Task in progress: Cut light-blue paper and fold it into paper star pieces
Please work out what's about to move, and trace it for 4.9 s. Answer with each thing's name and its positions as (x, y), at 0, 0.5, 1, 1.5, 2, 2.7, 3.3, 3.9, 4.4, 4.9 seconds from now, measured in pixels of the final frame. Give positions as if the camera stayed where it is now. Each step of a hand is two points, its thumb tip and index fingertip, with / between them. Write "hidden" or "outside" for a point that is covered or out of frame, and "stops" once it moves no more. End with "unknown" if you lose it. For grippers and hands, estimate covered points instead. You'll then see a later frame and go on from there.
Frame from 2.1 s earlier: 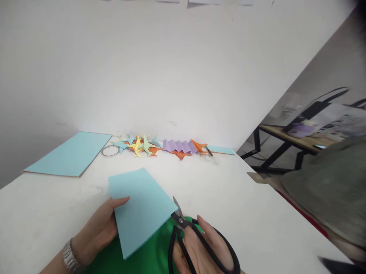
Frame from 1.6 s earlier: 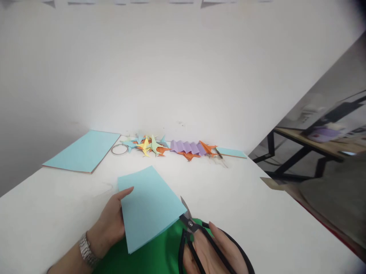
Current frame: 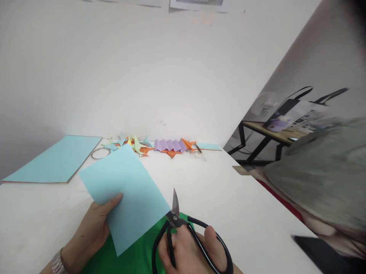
light-blue paper sheet: (125, 196) (124, 196) (122, 196) (121, 195) (126, 200) (126, 201) (125, 201) (128, 203) (128, 203) (124, 201)
left hand: (125, 195)/(123, 185) (124, 194)/(123, 184) (122, 194)/(119, 182) (120, 193)/(118, 182) (125, 195)/(125, 188) (125, 196)/(125, 190) (126, 196)/(126, 191) (126, 195)/(127, 189) (127, 197)/(128, 192) (124, 196)/(125, 192)
right hand: (208, 220)/(170, 262) (211, 208)/(166, 240) (211, 206)/(166, 228) (212, 206)/(174, 243) (209, 207)/(162, 220) (211, 206)/(163, 207) (210, 205)/(163, 204) (203, 201)/(159, 215) (202, 201)/(157, 203) (201, 198)/(158, 201)

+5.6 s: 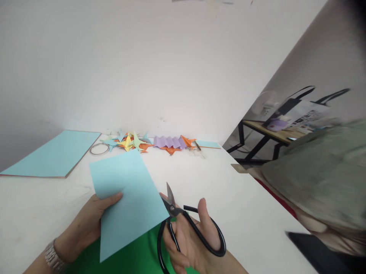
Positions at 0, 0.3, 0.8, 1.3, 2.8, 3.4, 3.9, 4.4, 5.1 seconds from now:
light-blue paper sheet: (127, 202) (127, 203) (132, 207) (132, 210) (142, 216) (142, 221) (141, 220) (145, 225) (143, 224)
black-handled scissors: (183, 224) (183, 225) (182, 225) (183, 225) (188, 221) stops
left hand: (125, 193)/(128, 191) (126, 195)/(129, 192) (128, 197)/(132, 195) (130, 199)/(134, 198) (132, 204)/(138, 203) (128, 198)/(133, 195) (127, 198)/(131, 196) (130, 204)/(133, 198) (126, 201)/(131, 193)
right hand: (199, 195)/(156, 195) (197, 194)/(155, 199) (195, 195)/(153, 206) (196, 194)/(154, 205) (198, 193)/(159, 206) (199, 194)/(159, 205) (199, 193)/(162, 205) (202, 193)/(163, 195) (202, 194)/(161, 197)

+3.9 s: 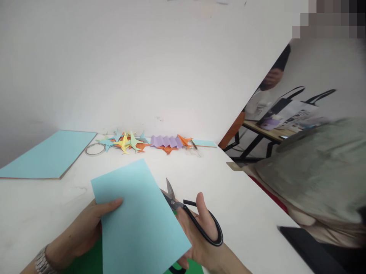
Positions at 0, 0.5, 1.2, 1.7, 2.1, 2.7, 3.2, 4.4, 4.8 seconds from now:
light-blue paper sheet: (138, 219) (142, 224) (140, 223) (139, 223) (138, 223) (138, 226) (141, 228) (143, 230) (139, 232)
left hand: (123, 198)/(128, 196) (127, 204)/(130, 198) (122, 200)/(128, 193) (125, 198)/(128, 191) (126, 199)/(128, 192) (127, 202)/(130, 196) (129, 206)/(132, 199) (127, 209)/(135, 214) (128, 213)/(136, 220)
right hand: (195, 191)/(158, 203) (197, 191)/(159, 194) (197, 192)/(157, 196) (198, 192)/(158, 193) unknown

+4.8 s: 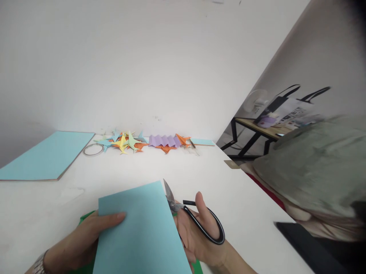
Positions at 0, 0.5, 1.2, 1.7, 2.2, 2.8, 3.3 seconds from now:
light-blue paper sheet: (138, 232) (143, 231) (145, 233) (143, 233) (137, 235) (139, 240) (150, 236)
black-handled scissors: (188, 218) (190, 213) (188, 214) (189, 212) (202, 189) (195, 182) (196, 186)
left hand: (127, 213)/(136, 219) (128, 211)/(136, 213) (131, 212)/(139, 218) (131, 212)/(139, 218) (129, 210)/(136, 215) (129, 212)/(137, 214) (132, 209)/(133, 228)
right hand: (194, 190)/(170, 220) (199, 189)/(159, 197) (197, 188)/(159, 195) (200, 187)/(166, 190) (190, 181)/(195, 173) (194, 179)/(198, 174) (162, 214)/(158, 218)

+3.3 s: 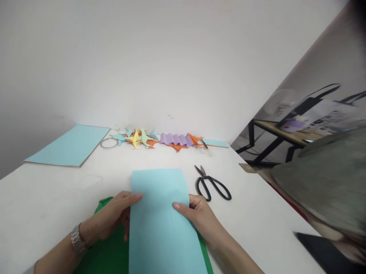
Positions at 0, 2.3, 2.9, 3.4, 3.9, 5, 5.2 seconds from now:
light-blue paper sheet: (162, 222) (169, 205) (162, 199) (160, 201) (160, 205) (164, 211) (165, 213)
right hand: (174, 204)/(169, 208) (178, 204)/(173, 200) (173, 215)/(177, 219) (183, 196)/(169, 206) (174, 201)/(172, 201) (187, 192)/(191, 211) (187, 192)/(191, 211)

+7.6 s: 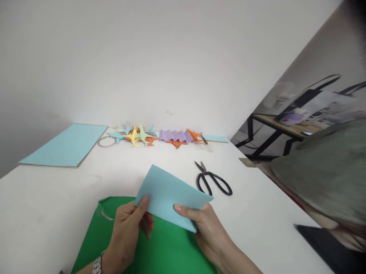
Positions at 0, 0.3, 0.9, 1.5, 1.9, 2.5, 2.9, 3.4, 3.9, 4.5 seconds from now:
light-blue paper sheet: (172, 197) (172, 197) (166, 204) (159, 195) (155, 192) (155, 190) (156, 191) (162, 194) stops
left hand: (149, 196)/(153, 219) (140, 193)/(155, 222) (163, 221)/(152, 247) (165, 215)/(159, 243) (160, 209)/(159, 226) (157, 206)/(157, 225) (157, 206)/(156, 224) (163, 213)/(157, 239) (166, 219)/(161, 233) (166, 219)/(161, 233)
right hand: (176, 205)/(174, 185) (176, 206)/(174, 187) (181, 203)/(178, 201) (171, 205)/(177, 221) (181, 190)/(182, 208) (183, 189)/(181, 209) (184, 189)/(182, 209) (164, 213)/(168, 221) (161, 215)/(166, 228) (165, 211)/(171, 225)

